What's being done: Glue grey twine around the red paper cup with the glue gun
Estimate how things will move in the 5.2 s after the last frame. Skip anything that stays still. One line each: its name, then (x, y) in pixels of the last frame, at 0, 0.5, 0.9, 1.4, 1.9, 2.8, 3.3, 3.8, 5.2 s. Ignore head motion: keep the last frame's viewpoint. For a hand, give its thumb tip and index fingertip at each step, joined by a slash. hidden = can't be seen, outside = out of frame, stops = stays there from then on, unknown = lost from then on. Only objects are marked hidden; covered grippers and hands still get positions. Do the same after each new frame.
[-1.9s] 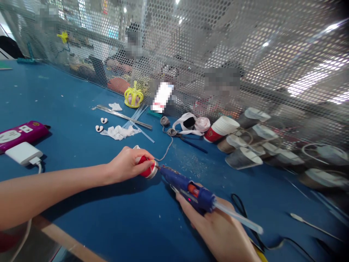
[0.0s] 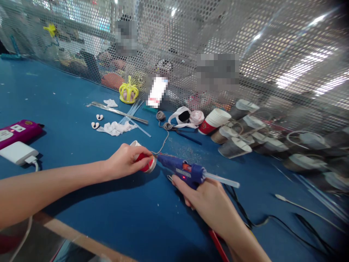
blue hot glue gun: (184, 171) (187, 177) (189, 180) (188, 184) (188, 184) (186, 171) (187, 171) (189, 183) (193, 148)
left hand: (147, 158)/(151, 157) (147, 159)/(151, 157) (147, 158)/(151, 157) (149, 157)/(152, 159) (149, 157)/(152, 158) (147, 159)/(152, 157) (146, 159)/(152, 158) (149, 157)/(152, 157) (152, 174)/(157, 171)
right hand: (173, 174)/(185, 196) (177, 179)/(186, 200) (177, 181)/(184, 198) (177, 183)/(184, 199) (175, 185)/(184, 201) (175, 175)/(184, 190) (176, 175)/(193, 202) (177, 185)/(185, 198) (191, 147)/(202, 158)

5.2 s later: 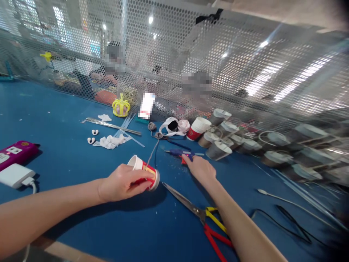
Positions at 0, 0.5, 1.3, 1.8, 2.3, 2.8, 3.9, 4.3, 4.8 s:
red paper cup: (145, 172) (147, 176) (147, 181) (149, 183) (148, 181) (146, 177) (141, 164) (144, 166) (145, 174)
blue hot glue gun: (182, 155) (188, 161) stops
grey twine: (153, 153) (155, 153) (163, 165) (160, 162) (158, 158) (157, 155) stops
left hand: (148, 182)/(153, 179) (149, 186)/(154, 184) (148, 182)/(155, 170) (148, 187)/(156, 173) (147, 184)/(156, 174) (146, 175)/(150, 162) (144, 164)/(146, 154) (145, 155)/(146, 147) (151, 174)/(154, 166)
right hand: (181, 154)/(191, 163) (150, 157)/(147, 160) (166, 150)/(165, 159) (160, 155)/(159, 164) (156, 159)/(156, 167) (152, 162)/(155, 172) (150, 164)/(154, 169) (153, 175)/(160, 182) (156, 176)/(160, 183)

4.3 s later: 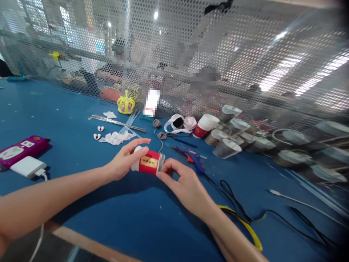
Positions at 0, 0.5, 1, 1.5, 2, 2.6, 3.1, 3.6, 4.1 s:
red paper cup: (148, 162) (150, 169) (154, 174) (148, 172) (147, 170) stops
blue hot glue gun: (193, 156) (193, 156) (193, 156) (193, 156) (195, 153) (196, 175) (191, 184) (190, 187) (190, 187)
left hand: (149, 151)/(151, 143) (155, 169)/(159, 162) (156, 178)/(163, 169) (152, 169)/(154, 169) (150, 167)/(153, 167) (149, 165)/(151, 164) stops
right hand: (157, 170)/(165, 177) (160, 171)/(164, 179) (174, 164)/(156, 165) (201, 148)/(197, 148) (194, 160)/(196, 155) (182, 181)/(189, 195) (182, 187)/(184, 198) (180, 192)/(184, 199) (180, 192)/(184, 201)

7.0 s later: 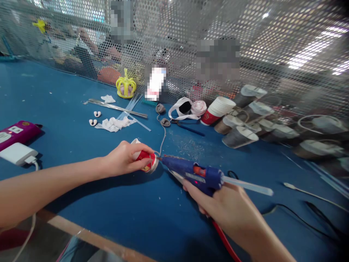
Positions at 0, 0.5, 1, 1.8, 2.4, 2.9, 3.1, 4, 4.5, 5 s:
blue hot glue gun: (196, 175) (194, 172) (191, 168) (196, 172) (195, 174) (196, 181) (194, 181) (196, 172) (192, 167) (194, 169)
right hand: (186, 176)/(193, 194) (183, 176)/(190, 194) (181, 173)/(187, 190) (184, 176)/(191, 193) (184, 179)/(193, 196) (186, 181)/(192, 196) (187, 183)/(190, 196) (184, 176)/(194, 194) (181, 171)/(188, 189) (185, 174)/(192, 192)

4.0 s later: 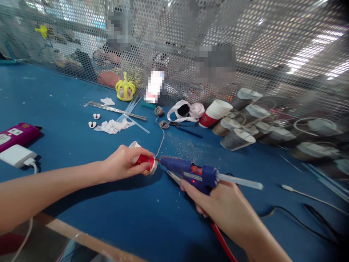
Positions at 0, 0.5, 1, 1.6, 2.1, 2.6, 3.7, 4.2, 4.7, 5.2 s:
red paper cup: (145, 161) (144, 161) (145, 162) (143, 157) (146, 159) (148, 163) (144, 169) (145, 172) (144, 168) (147, 172)
blue hot glue gun: (194, 174) (189, 169) (191, 171) (208, 157) (196, 142) (200, 148) stops
grey twine: (161, 143) (161, 143) (161, 143) (161, 143) (161, 143) (155, 143) (166, 156) stops
left hand: (146, 163)/(152, 157) (146, 164)/(152, 158) (145, 163)/(152, 157) (146, 152)/(147, 150) (147, 163)/(154, 158) (149, 172)/(155, 167) (153, 161)/(153, 157) (153, 166)/(156, 161) (151, 163)/(153, 157) (150, 168)/(156, 163)
right hand: (182, 177)/(192, 196) (179, 173)/(186, 191) (183, 176)/(190, 194) (195, 165)/(204, 169) (197, 144)/(200, 153) (152, 145)/(143, 157) (174, 138)/(170, 148) (169, 141)/(167, 150) (172, 139)/(169, 149) (168, 143)/(166, 152)

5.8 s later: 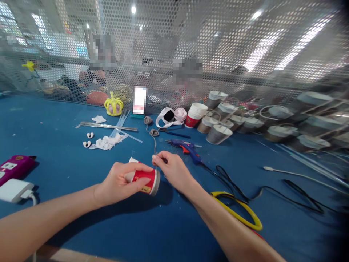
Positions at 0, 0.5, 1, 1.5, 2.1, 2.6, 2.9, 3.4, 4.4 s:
red paper cup: (145, 179) (143, 174) (136, 162) (137, 163) (137, 163) (136, 163) (136, 164) (136, 161) (143, 160)
left hand: (145, 178)/(151, 171) (144, 168)/(147, 163) (138, 151)/(139, 151) (139, 155)/(140, 153) (139, 156)/(141, 154) (138, 155)/(140, 153) (139, 155)/(141, 152) (138, 156)/(140, 152) (144, 174)/(148, 155)
right hand: (154, 156)/(155, 166) (151, 159)/(154, 169) (152, 155)/(154, 163) (149, 165)/(147, 169) (149, 167)/(148, 171) (149, 164)/(148, 169) (148, 164)/(147, 170) (147, 165)/(147, 169) (155, 153)/(156, 160)

